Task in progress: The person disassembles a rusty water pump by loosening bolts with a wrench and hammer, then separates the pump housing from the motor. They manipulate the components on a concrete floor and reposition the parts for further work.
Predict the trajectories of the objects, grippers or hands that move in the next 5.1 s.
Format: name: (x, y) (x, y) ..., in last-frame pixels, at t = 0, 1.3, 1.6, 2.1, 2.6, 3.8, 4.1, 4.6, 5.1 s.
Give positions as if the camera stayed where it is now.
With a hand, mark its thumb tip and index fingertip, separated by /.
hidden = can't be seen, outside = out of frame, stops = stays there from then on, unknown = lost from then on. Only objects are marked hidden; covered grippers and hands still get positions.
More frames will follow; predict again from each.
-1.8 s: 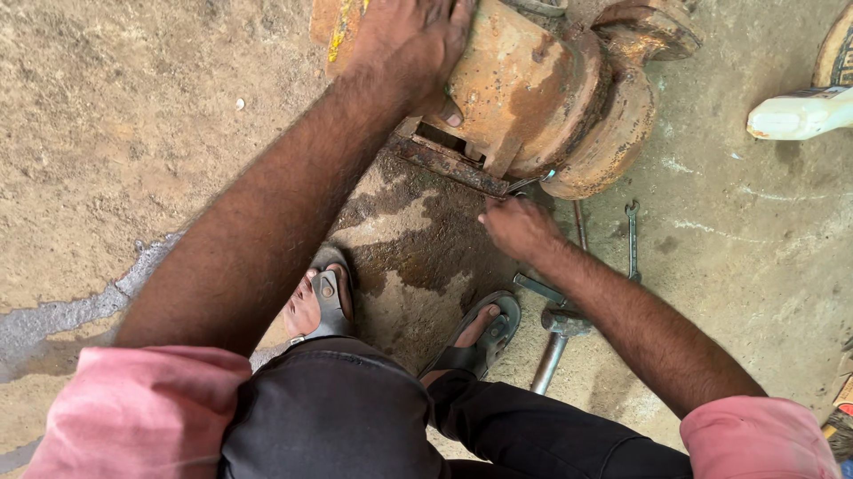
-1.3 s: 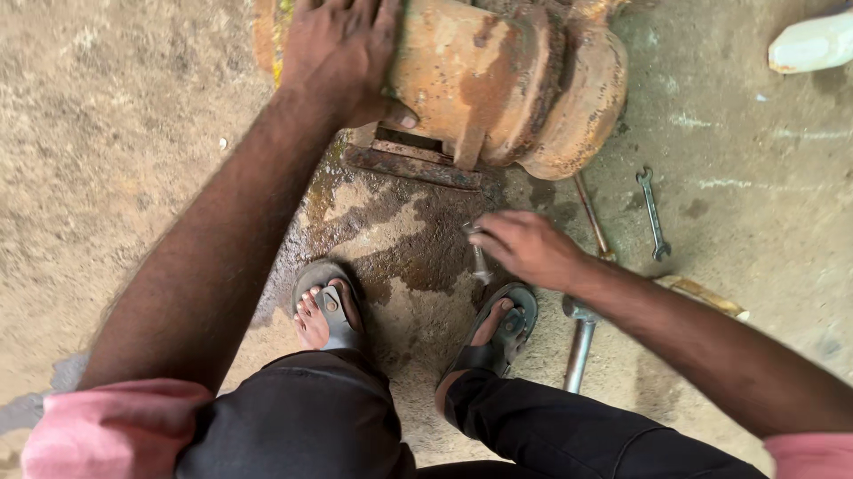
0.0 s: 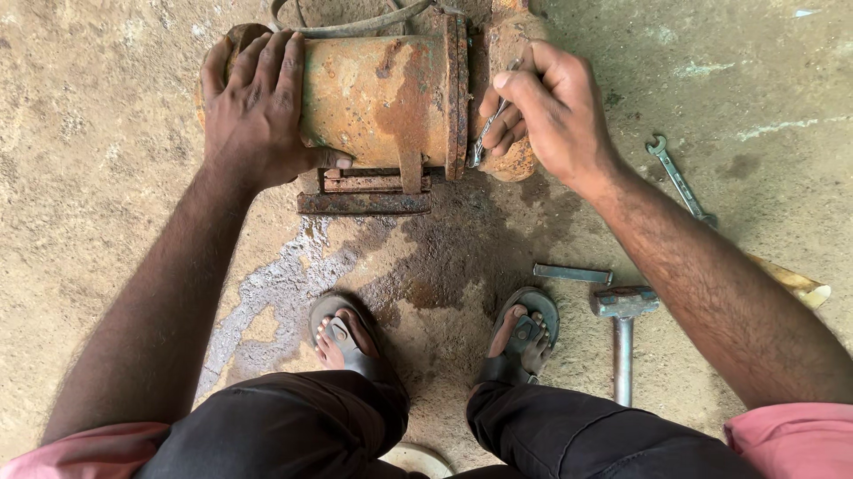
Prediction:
small open-ended wrench: (496, 114) (499, 136) (480, 126) (462, 214) (495, 221) (462, 206) (483, 216) (494, 118) (467, 209)
right hand: (508, 80)/(513, 99) (527, 99)/(513, 109) (481, 57)/(476, 70) (456, 231)/(454, 232) (485, 222)/(485, 217) (464, 235)/(458, 237) (469, 220)/(473, 215) (488, 93)/(486, 71) (463, 234)/(458, 238)

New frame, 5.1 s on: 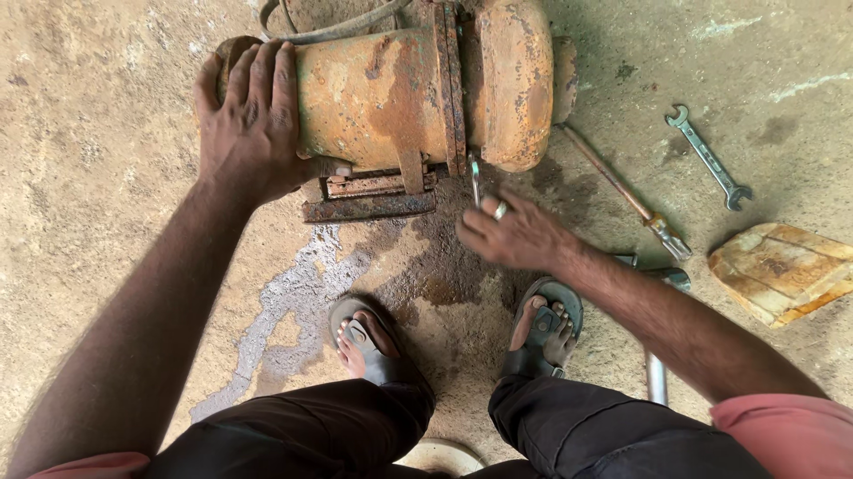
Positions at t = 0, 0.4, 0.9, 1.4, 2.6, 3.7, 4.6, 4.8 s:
small open-ended wrench: (477, 200) (519, 136) (484, 142) (475, 255) (482, 201) (508, 183) (512, 114) (507, 119)
right hand: (475, 226)/(471, 230) (534, 120)/(526, 88) (479, 144)/(472, 113) (472, 276)/(464, 273) (482, 231)/(464, 223) (515, 191)/(522, 167) (519, 95)/(545, 17) (512, 110)/(513, 50)

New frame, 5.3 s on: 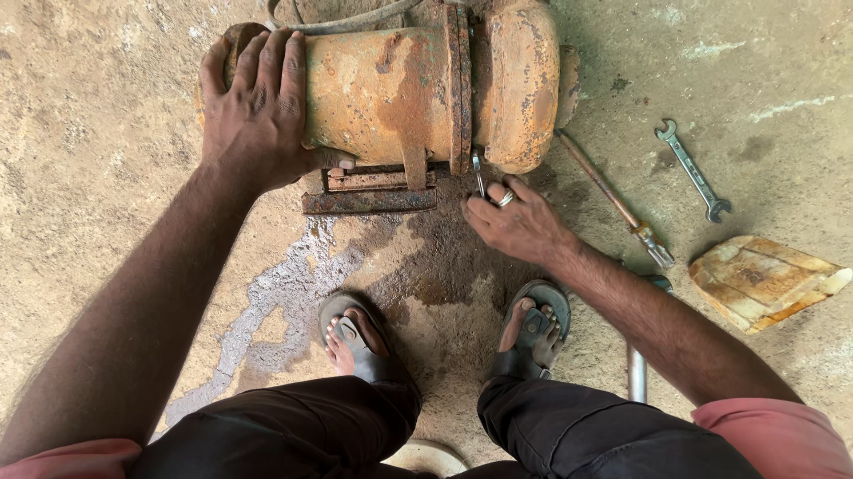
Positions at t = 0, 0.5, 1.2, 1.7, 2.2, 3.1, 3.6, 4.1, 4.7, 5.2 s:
small open-ended wrench: (481, 189) (478, 207) (480, 241) (507, 120) (483, 192) (515, 199) (506, 112) (478, 192) (523, 146) (493, 131)
right hand: (483, 218)/(466, 207) (471, 236)/(461, 233) (479, 251)/(471, 220) (514, 98)/(521, 28) (481, 221)/(461, 212) (528, 198)/(534, 179) (506, 71)/(499, 37) (472, 226)/(466, 221) (540, 120)/(534, 82) (499, 111)/(492, 72)

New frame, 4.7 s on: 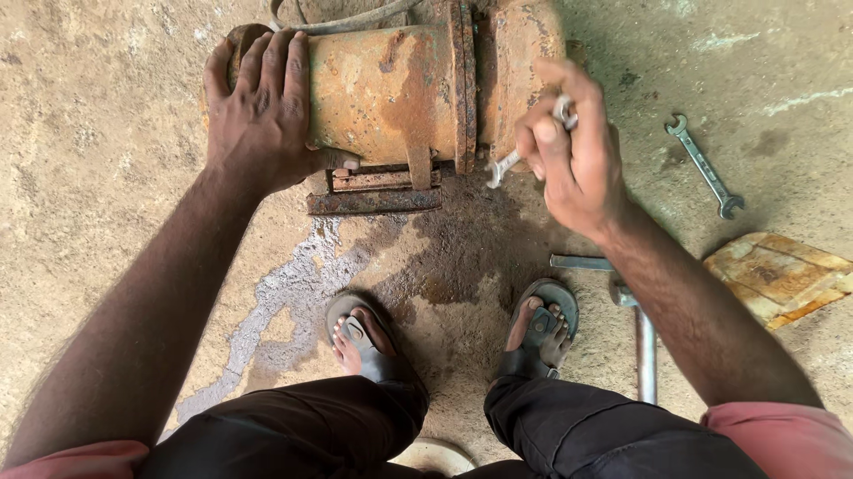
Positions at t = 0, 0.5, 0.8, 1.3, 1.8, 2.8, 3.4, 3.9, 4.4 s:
small open-ended wrench: (529, 144) (498, 128) (477, 203) (492, 236) (519, 126) (540, 144) (492, 199) (503, 213) (521, 126)
right hand: (547, 116)/(540, 78) (505, 108)/(497, 68) (467, 227)/(455, 230) (477, 254)/(482, 243) (534, 95)/(531, 58) (546, 131)/(548, 89) (479, 198)/(476, 194) (487, 234)/(497, 204) (530, 115)/(542, 47)

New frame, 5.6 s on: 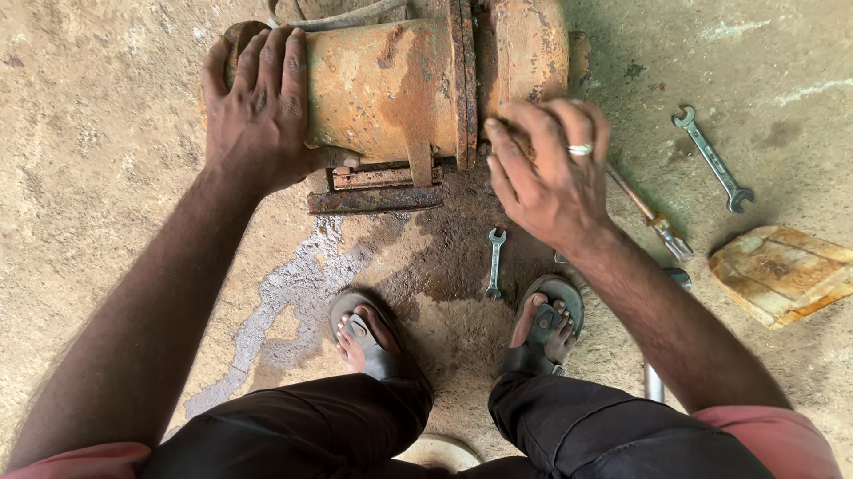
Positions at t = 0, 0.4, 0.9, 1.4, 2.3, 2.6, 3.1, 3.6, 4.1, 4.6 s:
right hand: (497, 158)/(503, 137) (480, 160)/(489, 155) (482, 155)/(488, 150) (485, 149)/(488, 149) (490, 148)/(489, 148) (493, 148)/(494, 146) (480, 159)/(490, 164) (483, 153)/(485, 150) (486, 153)/(490, 142) (479, 141)/(484, 139)

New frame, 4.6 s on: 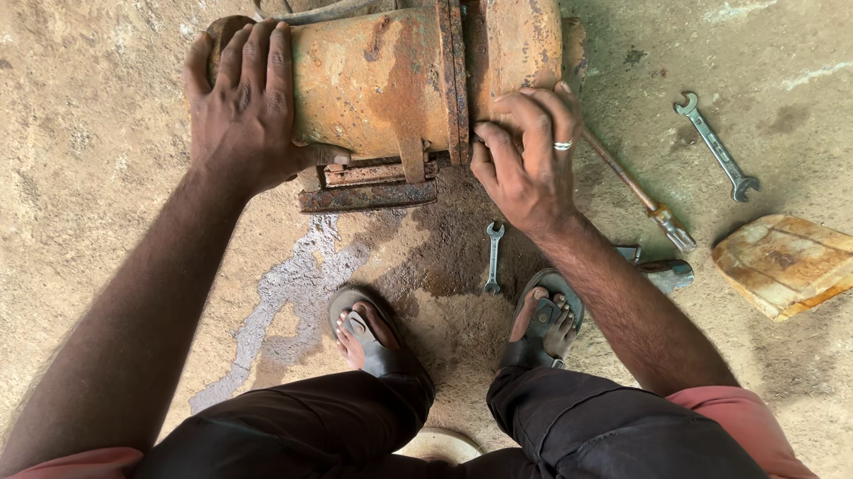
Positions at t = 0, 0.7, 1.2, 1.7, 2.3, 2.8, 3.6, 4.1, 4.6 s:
right hand: (474, 133)/(479, 130) (478, 142)/(483, 129) (479, 132)/(493, 126) (473, 152)/(483, 149) (475, 139)/(485, 150) (465, 193)/(496, 196) (467, 159)/(485, 151) (473, 155)/(487, 166) (469, 158)/(479, 153)

